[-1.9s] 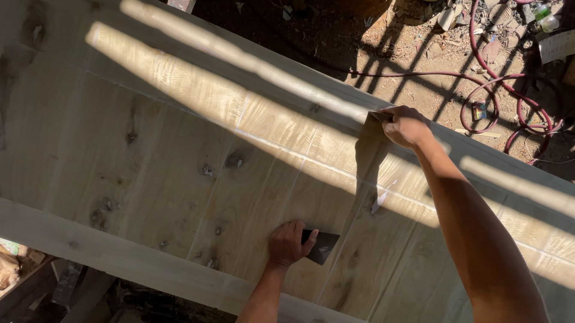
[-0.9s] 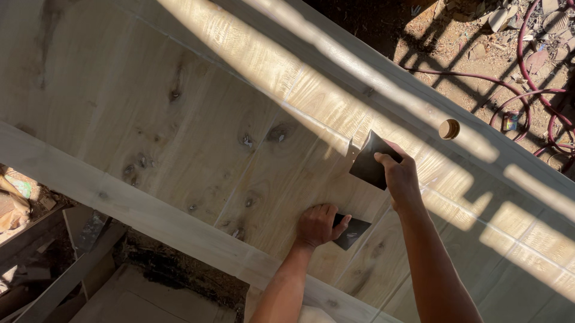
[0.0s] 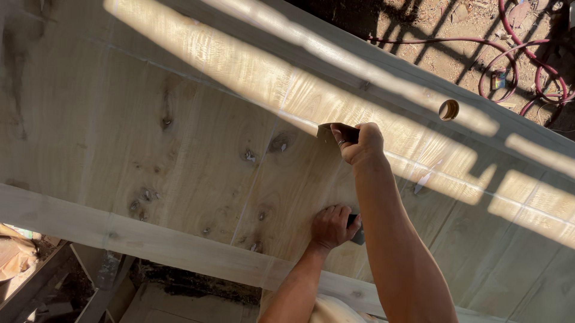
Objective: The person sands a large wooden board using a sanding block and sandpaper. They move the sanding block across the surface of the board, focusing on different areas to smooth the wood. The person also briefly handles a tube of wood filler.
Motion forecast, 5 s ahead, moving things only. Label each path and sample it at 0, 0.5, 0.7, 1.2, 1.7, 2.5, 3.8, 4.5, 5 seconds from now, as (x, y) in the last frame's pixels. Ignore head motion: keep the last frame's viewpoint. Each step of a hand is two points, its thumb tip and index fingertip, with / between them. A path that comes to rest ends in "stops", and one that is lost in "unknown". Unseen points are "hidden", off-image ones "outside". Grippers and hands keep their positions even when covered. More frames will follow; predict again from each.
dark metal scraper with putty smear: (357, 231) (377, 218) (372, 222) (373, 219) (366, 227) (367, 227) (366, 224) (369, 224) (376, 219)
plain dark metal scraper: (341, 133) (352, 151) (345, 147) (338, 136) (430, 127) (384, 134) (375, 133) (340, 149) (361, 128)
right hand: (360, 127)/(349, 129) (363, 152)/(360, 148) (358, 151)/(355, 147) (355, 137)/(352, 136) (438, 128)/(446, 102) (388, 147)/(364, 137) (375, 148)/(357, 137) (353, 152)/(352, 149) (374, 129)/(376, 130)

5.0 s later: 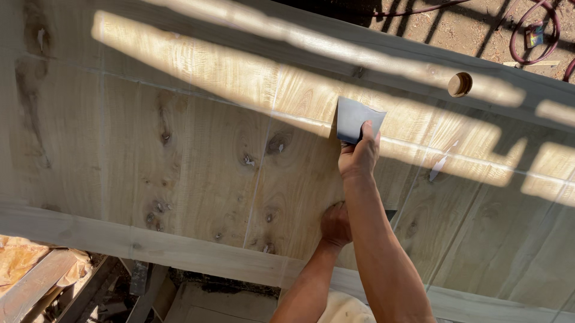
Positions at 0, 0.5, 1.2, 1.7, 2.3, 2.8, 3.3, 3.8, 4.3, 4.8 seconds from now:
dark metal scraper with putty smear: (388, 215) (387, 217) (383, 220) (377, 224) (376, 222) (334, 123) outside outside outside outside
plain dark metal scraper: (359, 121) (355, 168) (345, 145) (343, 146) (555, 233) (470, 322) outside outside outside outside
left hand: (367, 210)/(354, 213) (367, 207)/(354, 208) (366, 210)/(353, 212) (368, 210)/(354, 214) (371, 212)/(355, 217) (343, 121)/(323, 121) outside outside outside outside
right hand: (372, 122)/(377, 122) (369, 161)/(367, 157) (357, 145)/(355, 142) (353, 147)/(358, 146) (568, 243)/(571, 234) (483, 317)/(484, 315) outside outside outside outside

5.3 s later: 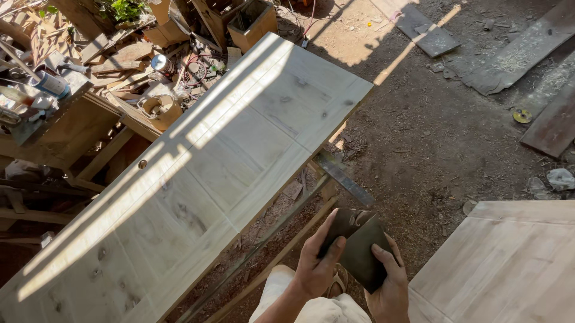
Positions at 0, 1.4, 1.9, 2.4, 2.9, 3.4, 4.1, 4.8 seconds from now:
dark metal scraper with putty smear: (346, 226) outside outside outside outside outside outside outside
plain dark metal scraper: (368, 254) outside outside outside outside outside outside outside
left hand: (342, 240)/(340, 210) outside outside outside outside outside outside outside
right hand: (379, 247)/(377, 235) outside outside outside outside outside outside outside

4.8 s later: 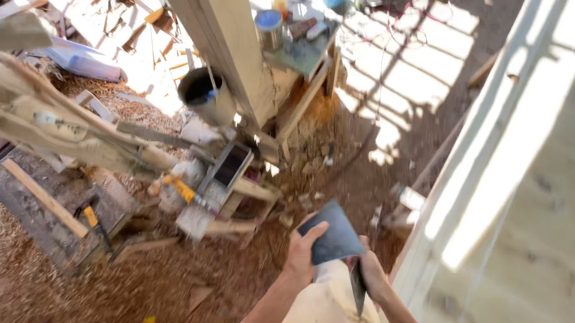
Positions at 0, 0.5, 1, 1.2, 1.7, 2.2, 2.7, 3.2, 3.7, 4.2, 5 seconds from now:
dark metal scraper with putty smear: (331, 233) (399, 103) (441, 6) outside outside (375, 19) outside outside outside outside outside
plain dark metal scraper: (358, 285) (412, 130) (469, 25) outside outside (411, 23) outside outside outside outside outside
left hand: (322, 234)/(326, 222) (395, 109)/(402, 90) outside/(449, 2) outside outside (373, 26)/(391, 16) outside outside outside outside outside
right hand: (355, 244)/(348, 244) (423, 127)/(414, 120) (474, 22)/(474, 17) outside outside outside outside outside outside outside outside

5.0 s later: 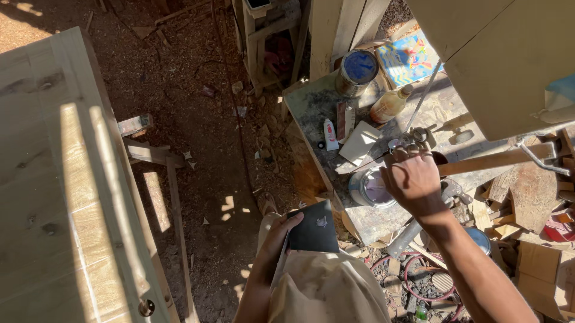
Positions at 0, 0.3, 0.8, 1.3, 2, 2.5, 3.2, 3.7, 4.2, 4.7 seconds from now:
dark metal scraper with putty smear: (312, 228) (264, 204) (208, 142) (261, 163) (277, 176) (278, 177) (281, 178) (277, 179) (271, 179) (272, 178)
plain dark metal scraper: (279, 262) (233, 237) (177, 178) (209, 184) (221, 200) (224, 206) (227, 205) (225, 210) (223, 214) (229, 219)
long wooden stirring stick: (467, 164) (430, 183) stops
small white tube with red label: (330, 135) (328, 129) (339, 131) (305, 177) (318, 184) (320, 186) (321, 185) (316, 184) (310, 182) (311, 181)
left hand: (298, 216)/(301, 225) (249, 193)/(254, 199) (193, 130)/(203, 142) (252, 144)/(261, 156) (269, 154)/(277, 164) (271, 154)/(279, 166) (273, 159)/(280, 169) (267, 161)/(277, 168) (261, 160)/(271, 172) (264, 165)/(269, 177)
right hand: (384, 167)/(395, 173) (327, 131)/(333, 130) (331, 129)/(343, 128) (302, 171)/(301, 163) (316, 185)/(311, 170) (321, 187)/(314, 174) (320, 187)/(317, 175) (314, 187)/(312, 176) (308, 184)/(306, 172) (316, 183)/(310, 173)

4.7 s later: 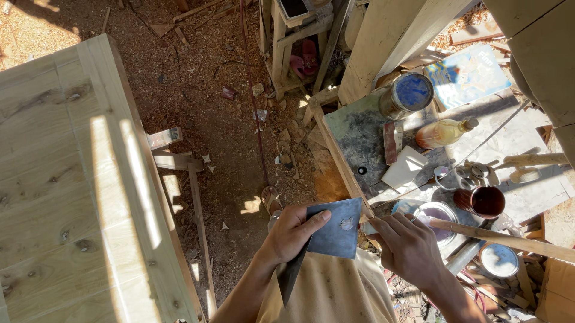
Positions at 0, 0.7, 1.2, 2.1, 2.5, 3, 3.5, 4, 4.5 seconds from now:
dark metal scraper with putty smear: (334, 228) (334, 227) (335, 222) (311, 202) (306, 198) (284, 213) (186, 261) (81, 302) outside
plain dark metal scraper: (291, 273) (294, 275) (296, 269) (280, 254) (291, 255) (340, 264) (229, 250) (79, 297) (67, 303)
small white tube with red label: (371, 228) (370, 226) (369, 223) (377, 153) (379, 158) (379, 158) (379, 158) hidden hidden
left hand: (327, 215)/(329, 225) (328, 215)/(321, 234) (328, 209)/(318, 229) (290, 192)/(297, 202) (286, 197)/(297, 204) (264, 222)/(273, 236) (187, 272)/(182, 244) (67, 308)/(82, 284) outside
right hand: (379, 233)/(373, 222) (378, 231)/(372, 220) (372, 224)/(369, 215) (383, 159)/(382, 147) (345, 240)/(340, 247) (347, 267)/(342, 246) (231, 251)/(220, 220) (108, 295)/(69, 310) (98, 284)/(66, 320)

